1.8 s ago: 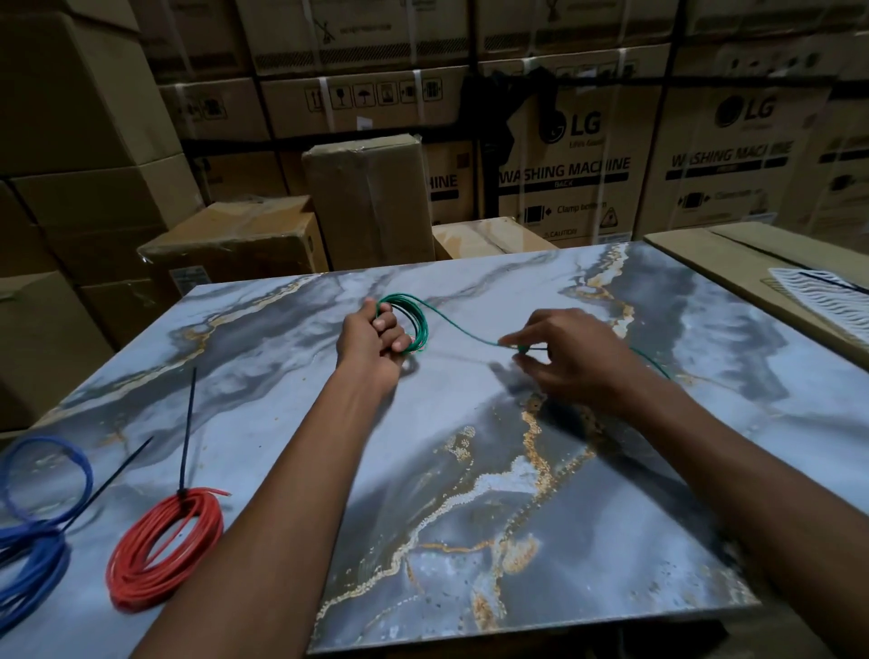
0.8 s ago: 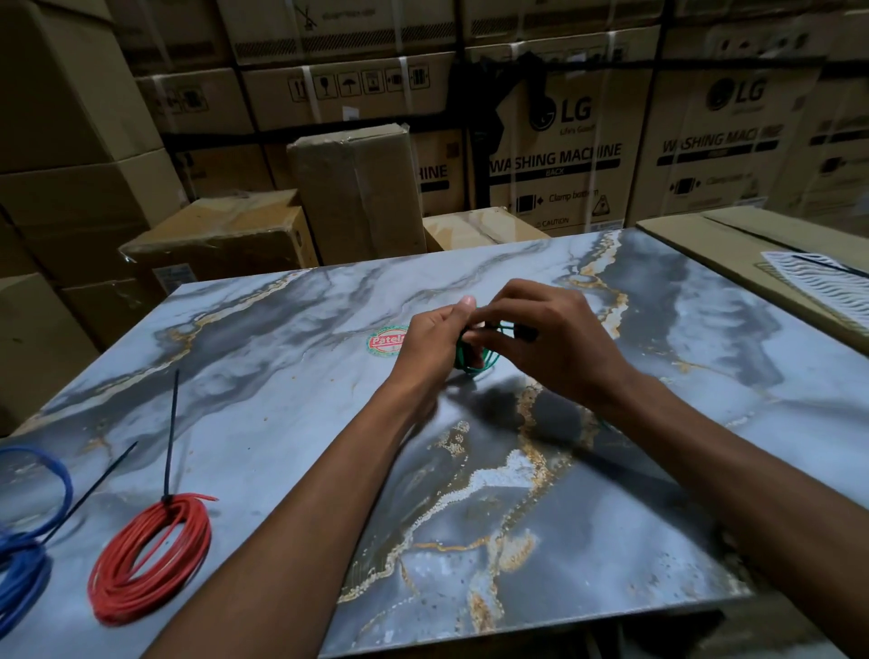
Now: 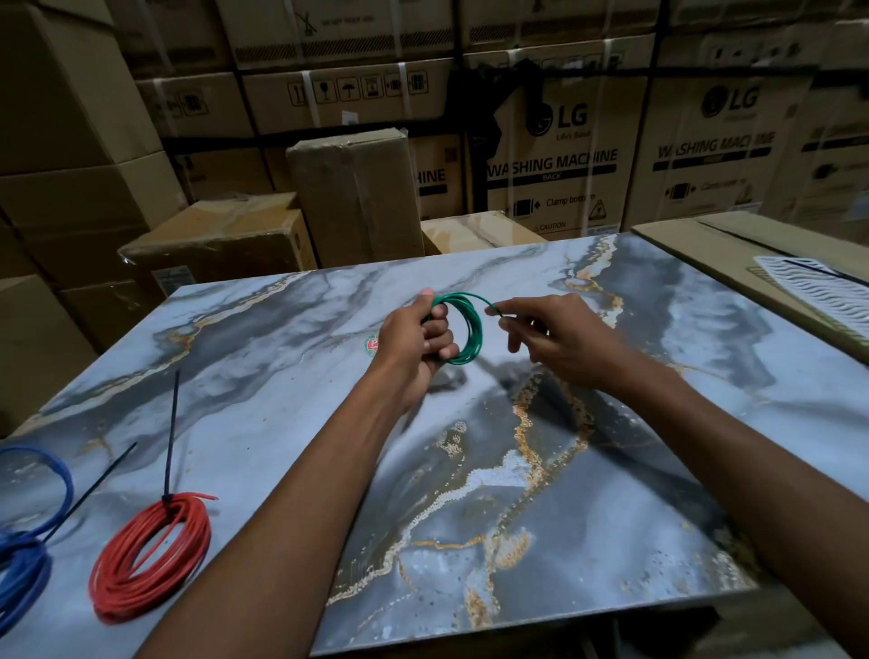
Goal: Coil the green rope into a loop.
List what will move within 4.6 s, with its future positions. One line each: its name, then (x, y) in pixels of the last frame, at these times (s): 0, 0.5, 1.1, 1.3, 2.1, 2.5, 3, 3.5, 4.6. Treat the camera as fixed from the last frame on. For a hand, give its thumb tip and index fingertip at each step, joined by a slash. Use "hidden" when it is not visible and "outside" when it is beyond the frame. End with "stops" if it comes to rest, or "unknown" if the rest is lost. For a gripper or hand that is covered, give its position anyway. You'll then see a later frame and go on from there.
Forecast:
green rope: (462, 326) (436, 322) (436, 314) (436, 312) (466, 328) (484, 311) (493, 349) (490, 324) (492, 313)
left hand: (429, 292)/(438, 315) (404, 295)/(416, 312) (394, 291)/(414, 307) (402, 297)/(405, 311) (440, 289)/(441, 316) (452, 286)/(470, 314) (479, 294)/(494, 344) (456, 294)/(477, 326) (459, 296)/(480, 313)
right hand: (504, 318)/(488, 307) (519, 310)/(506, 295) (461, 366)/(476, 374) (455, 356)/(461, 359) (486, 308)/(473, 332) (504, 283)/(507, 318) (493, 320)/(509, 330) (486, 293)/(499, 330) (527, 274)/(501, 309)

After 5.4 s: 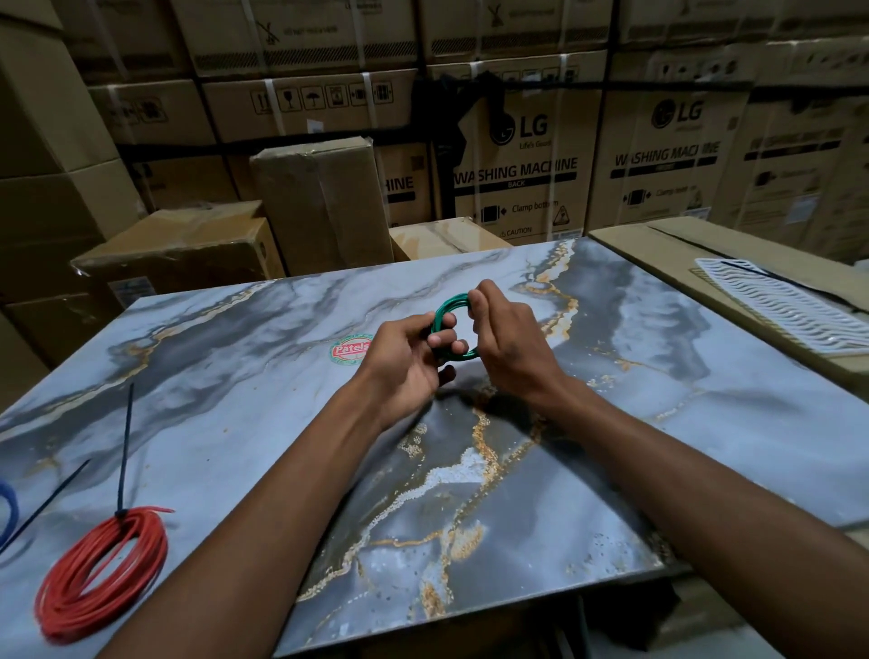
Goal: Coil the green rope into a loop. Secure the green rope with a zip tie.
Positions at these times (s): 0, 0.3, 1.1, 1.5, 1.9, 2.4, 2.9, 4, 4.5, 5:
green rope: (455, 326) (460, 328) (643, 313) (662, 315) (666, 318) (668, 318) (668, 319) (668, 320) (656, 321) (604, 320)
black zip tie: (769, 273) (769, 273) (769, 273) (745, 274) (763, 291) (767, 293) (770, 293) (771, 280) (709, 227) (594, 272)
left hand: (434, 318)/(450, 324) (432, 304)/(446, 328) (606, 284)/(623, 303) (622, 286)/(637, 309) (627, 287)/(642, 312) (629, 287)/(645, 313) (631, 287)/(645, 314) (633, 289)/(647, 316) (627, 284)/(637, 314) (574, 285)/(587, 310)
right hand: (477, 290)/(477, 312) (478, 292)/(478, 320) (739, 242)/(697, 276) (782, 286)/(784, 275) (771, 294)/(771, 280) (781, 292)/(778, 291) (766, 295)/(759, 283) (814, 287)/(809, 275) (744, 229)/(719, 244) (624, 286)/(617, 291)

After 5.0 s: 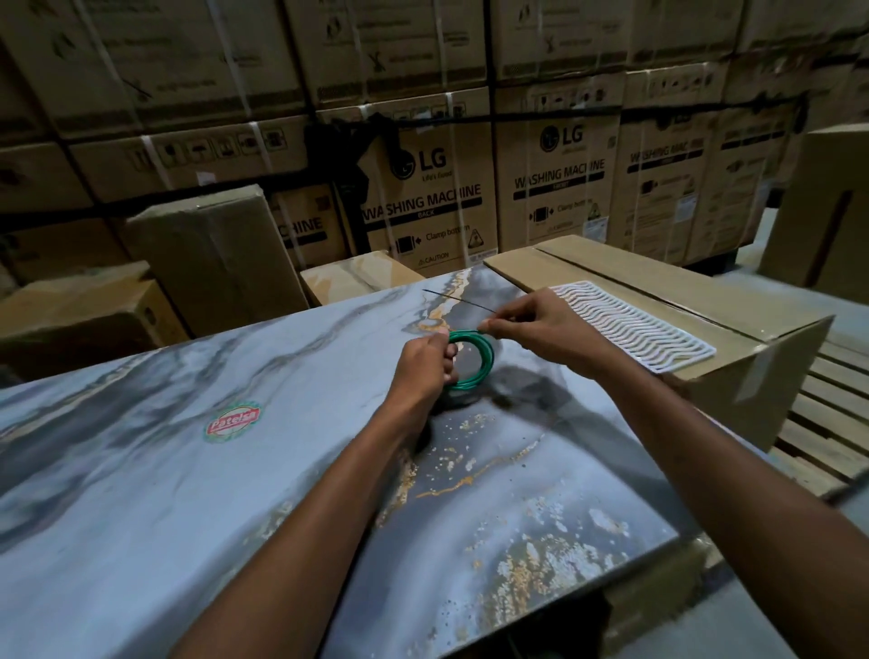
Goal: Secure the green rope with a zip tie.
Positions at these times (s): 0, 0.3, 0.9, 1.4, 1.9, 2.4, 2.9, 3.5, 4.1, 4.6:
green rope: (471, 360) (431, 365) (367, 382) (356, 377) (365, 363) (364, 387) (378, 388) (360, 389) (350, 387) (354, 379)
black zip tie: (475, 306) (427, 328) (360, 338) (337, 343) (347, 337) (345, 359) (342, 333) (395, 329) (385, 360) (389, 379)
left hand: (441, 328)/(452, 354) (401, 334)/(416, 358) (329, 362)/(343, 380) (317, 361)/(341, 377) (338, 363)/(352, 380) (343, 352)/(379, 371) (347, 362)/(361, 384) (328, 357)/(347, 386) (318, 358)/(341, 381) (318, 356)/(339, 377)
right hand: (485, 325)/(482, 330) (454, 345)/(446, 353) (382, 359)/(377, 366) (371, 347)/(361, 336) (386, 349)/(381, 334) (392, 379)/(372, 346) (379, 343)/(371, 338) (410, 337)/(393, 348) (385, 356)/(376, 355) (387, 380)/(373, 374)

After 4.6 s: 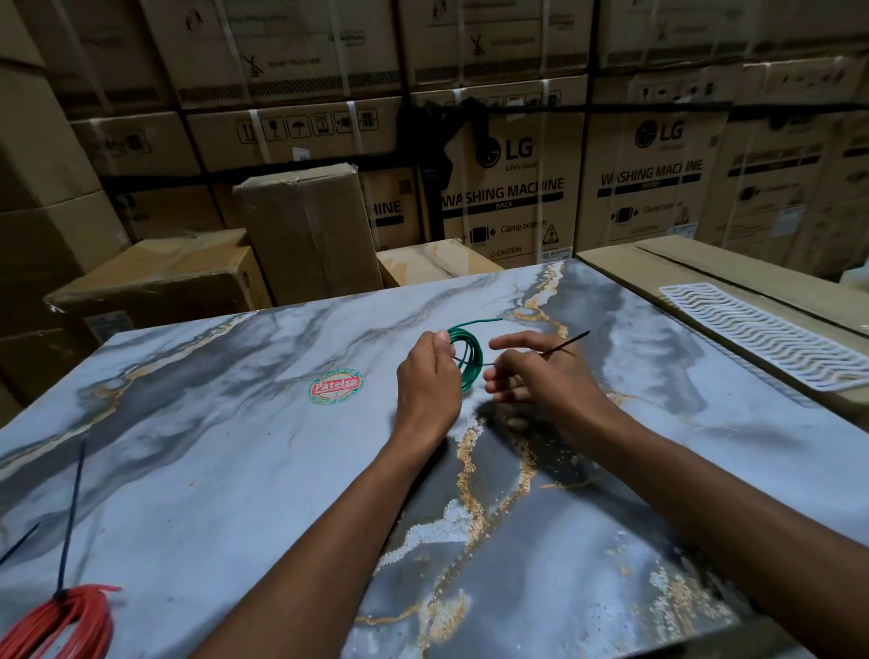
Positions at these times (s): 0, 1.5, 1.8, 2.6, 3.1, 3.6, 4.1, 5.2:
green rope: (467, 357) (495, 372) (489, 372) (496, 376) (497, 382) stops
black zip tie: (523, 359) (506, 356) (511, 349) (507, 354) (508, 358) (508, 359) (509, 367) (508, 368)
left hand: (435, 329)/(451, 354) (477, 340)/(484, 366) (471, 337)/(479, 364) (479, 340)/(496, 359) (485, 345)/(499, 355) stops
right hand: (505, 361)/(490, 354) (523, 308)/(519, 278) (511, 323)/(501, 306) (510, 332)/(508, 323) (512, 333)/(505, 329) (514, 335)/(505, 326) (509, 345)/(494, 325) (508, 346)/(503, 339)

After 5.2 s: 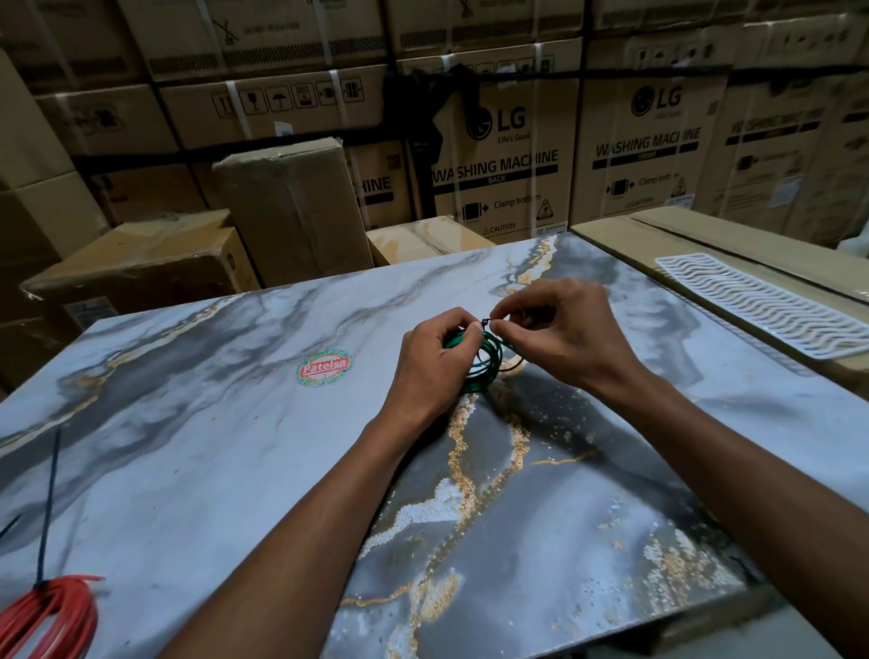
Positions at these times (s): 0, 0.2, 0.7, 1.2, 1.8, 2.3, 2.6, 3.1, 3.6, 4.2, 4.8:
black zip tie: (500, 344) (499, 344) (499, 346) (496, 347) (499, 346) (494, 334) (495, 336) (508, 304) (491, 328) (509, 294) (510, 292)
left hand: (475, 322)/(486, 335) (476, 321)/(485, 334) (477, 322)/(485, 332) (474, 323)/(484, 335) (474, 322)/(481, 332) (479, 325)/(485, 333) (482, 328)/(489, 337) (473, 322)/(482, 343) (475, 327)/(486, 345) (461, 312)/(472, 332) (456, 312)/(470, 323)
right hand: (499, 321)/(494, 314) (500, 320)/(494, 314) (498, 324)/(496, 320) (493, 328)/(492, 323) (496, 324)/(492, 317) (507, 309)/(499, 316) (494, 317)/(491, 327) (545, 277)/(534, 286) (490, 316)/(489, 302) (491, 316)/(522, 274) (498, 303)/(500, 282)

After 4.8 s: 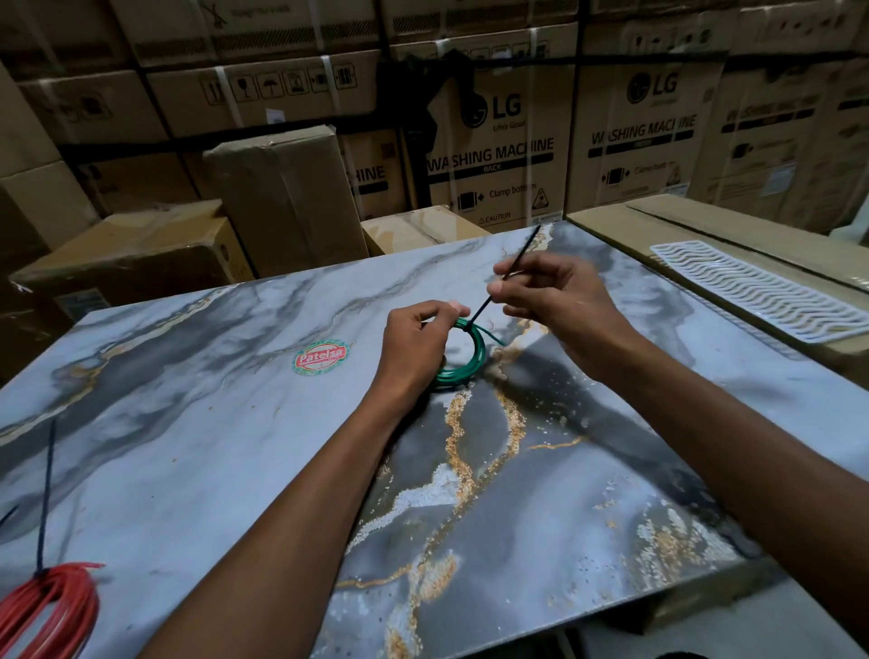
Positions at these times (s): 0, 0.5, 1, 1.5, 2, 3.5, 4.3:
green rope: (464, 353) (477, 362) (464, 362) (470, 358) (460, 361) (431, 417) (274, 490)
black zip tie: (505, 279) (517, 283) (491, 289) (497, 270) (491, 271) (452, 312) (269, 374)
left hand: (451, 300)/(466, 311) (475, 312)/(482, 337) (459, 308)/(470, 329) (459, 304)/(472, 326) (453, 310)/(464, 328) (407, 364)/(427, 404) (230, 438)/(263, 445)
right hand: (494, 290)/(495, 270) (506, 295)/(510, 282) (474, 326)/(466, 288) (483, 298)/(481, 283) (470, 319)/(468, 324) (444, 343)/(432, 344) (276, 470)/(281, 448)

